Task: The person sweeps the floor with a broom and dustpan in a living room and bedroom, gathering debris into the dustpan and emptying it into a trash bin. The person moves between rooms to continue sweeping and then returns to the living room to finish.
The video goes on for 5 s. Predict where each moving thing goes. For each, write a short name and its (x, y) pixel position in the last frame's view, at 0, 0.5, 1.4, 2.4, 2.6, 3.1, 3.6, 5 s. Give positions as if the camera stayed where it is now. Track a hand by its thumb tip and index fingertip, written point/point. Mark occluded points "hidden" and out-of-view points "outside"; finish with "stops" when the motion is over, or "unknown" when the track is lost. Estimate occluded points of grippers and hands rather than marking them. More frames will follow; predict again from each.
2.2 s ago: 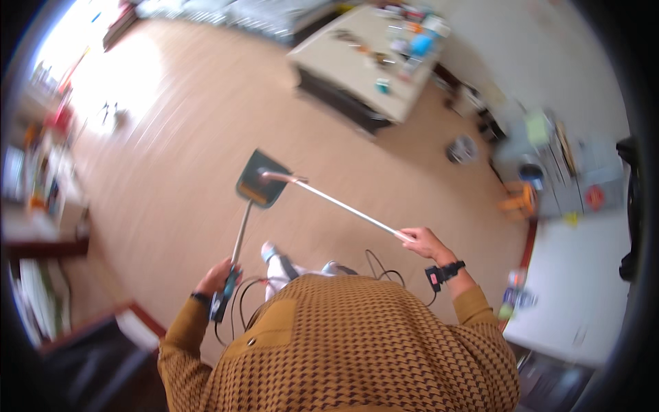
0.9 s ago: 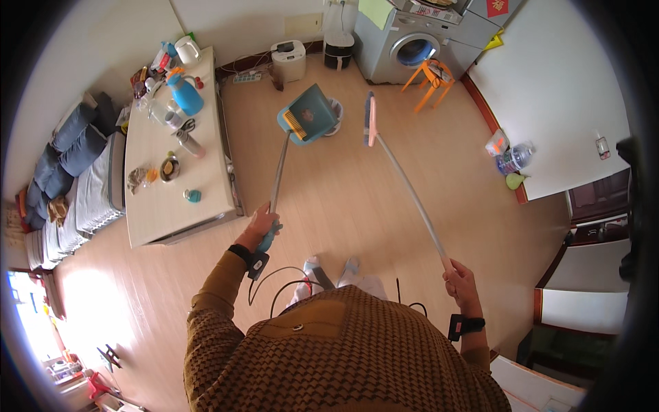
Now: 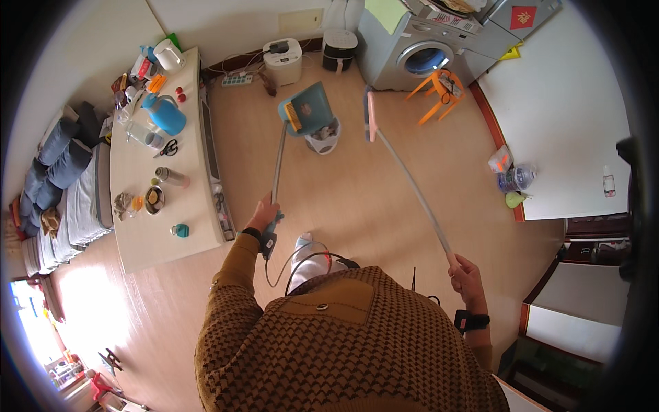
teal long-handled dustpan: (305, 111) (299, 106) (328, 105) (324, 116) (324, 112) (326, 115) (298, 105) (267, 177)
pink broom with silver handle: (411, 180) (402, 172) (425, 188) (419, 189) (419, 191) (419, 197) (403, 188) (361, 163)
left hand: (276, 206)/(277, 194) (256, 205)/(256, 188) (253, 198)/(256, 177) (253, 210)/(257, 188) (246, 205)/(251, 184) (251, 202)/(255, 182) (247, 218)/(246, 201) (251, 252)/(251, 256)
right hand: (454, 266)/(452, 254) (442, 255)/(440, 245) (449, 262)/(447, 253) (446, 257)/(444, 248) (446, 258)/(444, 250) (443, 260)/(441, 252) (439, 253)/(436, 243) (407, 221)/(404, 209)

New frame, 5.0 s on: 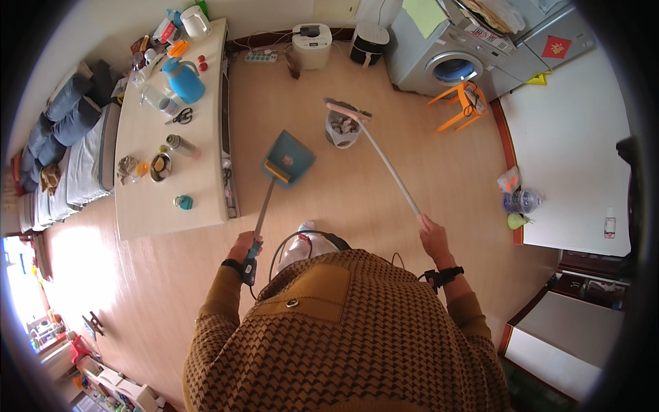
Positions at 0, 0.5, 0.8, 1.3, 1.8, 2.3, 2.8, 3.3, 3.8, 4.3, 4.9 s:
teal long-handled dustpan: (286, 161) (291, 168) (291, 173) (286, 176) (284, 176) (281, 169) (287, 184) (285, 182) (272, 181) (282, 177) (286, 232)
pink broom with silver handle: (386, 163) (383, 170) (383, 171) (386, 173) (384, 177) (408, 184) (397, 193) (349, 192) (334, 179) (324, 127) (289, 125)
left hand: (259, 235)/(258, 240) (262, 233)/(262, 239) (260, 230)/(261, 235) (257, 225)/(258, 229) (254, 212)/(258, 222) (257, 195)/(257, 207) (259, 194)/(256, 204) (258, 186)/(257, 192) (256, 201)/(254, 211) (270, 228)/(273, 237) (298, 302)/(305, 302)
right hand: (422, 228)/(420, 216) (416, 231)/(417, 218) (418, 230)/(418, 217) (420, 236)/(420, 222) (423, 237)/(426, 223) (431, 252)/(431, 244) (415, 231)/(415, 232) (381, 217)/(383, 218) (394, 205)/(389, 201) (364, 139)/(365, 139) (318, 132)/(319, 132)

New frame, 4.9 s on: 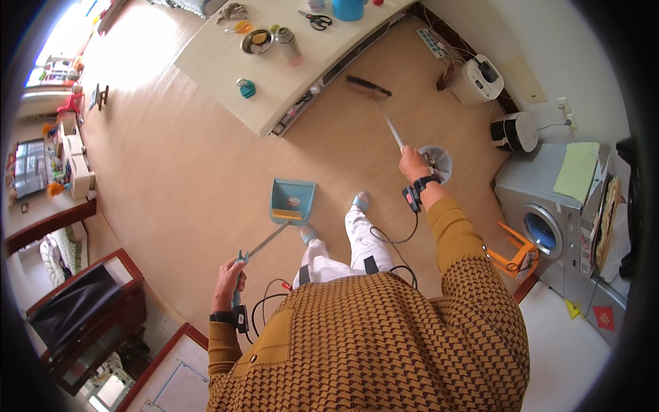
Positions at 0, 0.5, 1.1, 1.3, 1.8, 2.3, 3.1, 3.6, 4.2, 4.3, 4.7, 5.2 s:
teal long-handled dustpan: (291, 203) (253, 239) (220, 267) (217, 270) (214, 271) (213, 277) (216, 277) (202, 282) (159, 269) (153, 268) (138, 268) (108, 261)
pink broom with silver handle: (389, 124) (326, 206) (269, 219) (255, 188) (252, 223) (238, 201) (254, 226) (238, 225) (194, 141) (189, 132) (167, 133) (136, 151)
left hand: (243, 262)/(247, 265) (236, 268)/(239, 274) (223, 292)/(228, 296) (220, 291)/(225, 296) (209, 283)/(214, 290) (209, 284)/(215, 292) (215, 283)/(222, 289) (211, 306)/(216, 309) (175, 307)/(179, 311) (170, 308)/(174, 311) (152, 299)/(156, 301) (117, 285)/(119, 287)
right hand: (404, 156)/(405, 156) (373, 228)/(371, 226) (325, 233)/(331, 228) (301, 200)/(307, 197) (283, 218)/(286, 215) (277, 208)/(279, 205) (283, 222)/(292, 222) (288, 217)/(287, 211) (220, 134)/(220, 133) (211, 125)/(212, 123) (176, 126)/(173, 125) (133, 142)/(131, 141)

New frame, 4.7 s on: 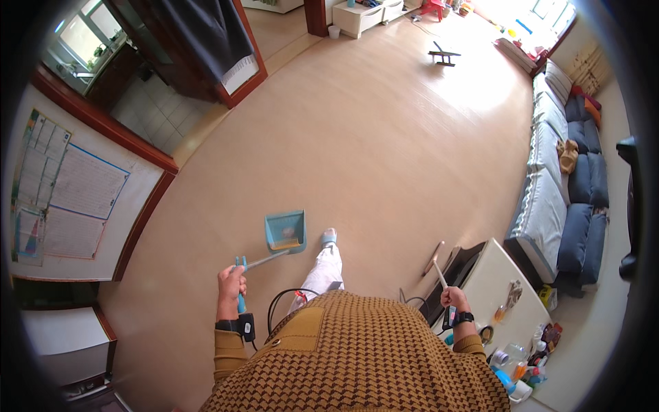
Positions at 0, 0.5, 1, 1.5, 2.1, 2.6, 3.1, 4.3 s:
teal long-handled dustpan: (285, 233) (279, 127) (285, 49) (281, 13) outside outside outside outside
pink broom with silver handle: (439, 272) (424, 205) (402, 101) (364, 43) (316, 9) (292, 2) (275, 10) outside
left hand: (242, 265)/(241, 272) (241, 147)/(239, 154) (248, 62)/(245, 66) (263, 21)/(260, 23) outside/(260, 2) outside (247, 0)/(247, 2) outside
right hand: (444, 289)/(446, 289) (436, 203)/(440, 203) (407, 98)/(409, 97) (372, 43)/(375, 41) (322, 8)/(322, 8) (308, 3)/(309, 1) (293, 3)/(296, 4) outside

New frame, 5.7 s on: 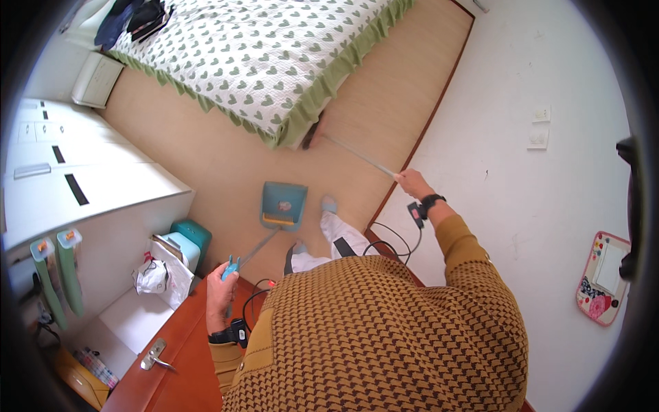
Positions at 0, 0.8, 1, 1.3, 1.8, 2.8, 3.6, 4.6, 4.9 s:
teal long-handled dustpan: (282, 207) (319, 168) (321, 162) (323, 147) (343, 124) (377, 82) (366, 65) (408, 38) (419, 31)
pink broom with silver handle: (356, 154) (387, 175) (398, 168) (406, 157) (394, 203) (413, 114) (391, 87) (446, 60) (459, 47)
left hand: (236, 273)/(237, 264) (253, 209)/(257, 201) (252, 196)/(257, 190) (254, 177)/(262, 173) (277, 135)/(279, 137) (332, 101)/(330, 100) (322, 80)/(317, 84) (377, 47)/(371, 49) (387, 37)/(380, 39)
right hand: (396, 176)/(402, 182) (430, 208)/(432, 211) (431, 199)/(432, 203) (419, 203)/(419, 213) (399, 239)/(396, 251) (450, 150)/(453, 157) (431, 99)/(438, 106) (476, 74)/(478, 79) (477, 65)/(478, 70)

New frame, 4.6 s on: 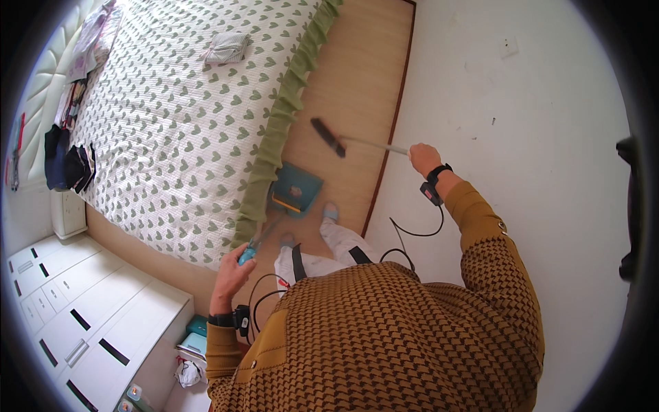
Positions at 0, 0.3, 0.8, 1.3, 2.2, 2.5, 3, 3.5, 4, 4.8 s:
teal long-handled dustpan: (295, 192) (307, 171) (310, 138) (310, 122) (294, 112) (307, 102) (329, 60) (356, 39) (358, 20) (346, 11)
pink broom with silver handle: (371, 144) (386, 114) (396, 188) (389, 176) (350, 110) (350, 81) (387, 50) (403, 37) (424, 68) (406, 38)
left hand: (253, 262)/(254, 248) (257, 249)/(257, 232) (251, 191)/(255, 186) (252, 162)/(253, 160) (252, 150)/(253, 153) (271, 144)/(265, 146) (311, 101)/(307, 101) (332, 68)/(329, 67) (328, 37)/(323, 43) (310, 22)/(303, 28)
right hand: (413, 152)/(417, 156) (413, 137)/(417, 142) (427, 229)/(431, 243) (404, 215)/(405, 229) (398, 120)/(410, 130) (391, 86)/(403, 92) (432, 57)/(438, 58) (434, 45)/(437, 49) (456, 88)/(464, 99) (422, 58)/(427, 66)

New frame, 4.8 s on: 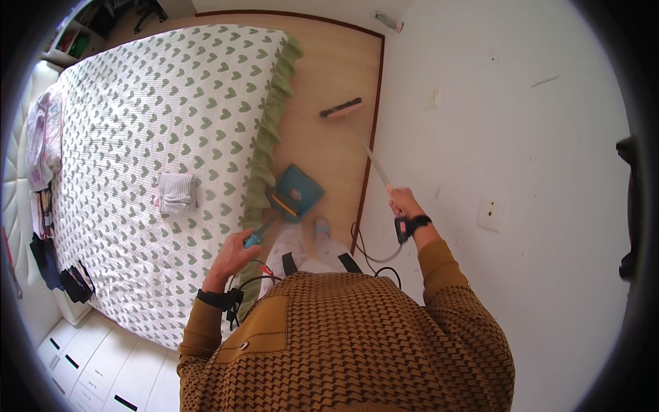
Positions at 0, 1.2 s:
teal long-handled dustpan: (295, 195) (293, 164)
pink broom with silver handle: (371, 156) (330, 125)
left hand: (257, 248)/(252, 245) (261, 214)/(256, 212)
right hand: (387, 187)/(392, 199) (376, 124)/(385, 126)

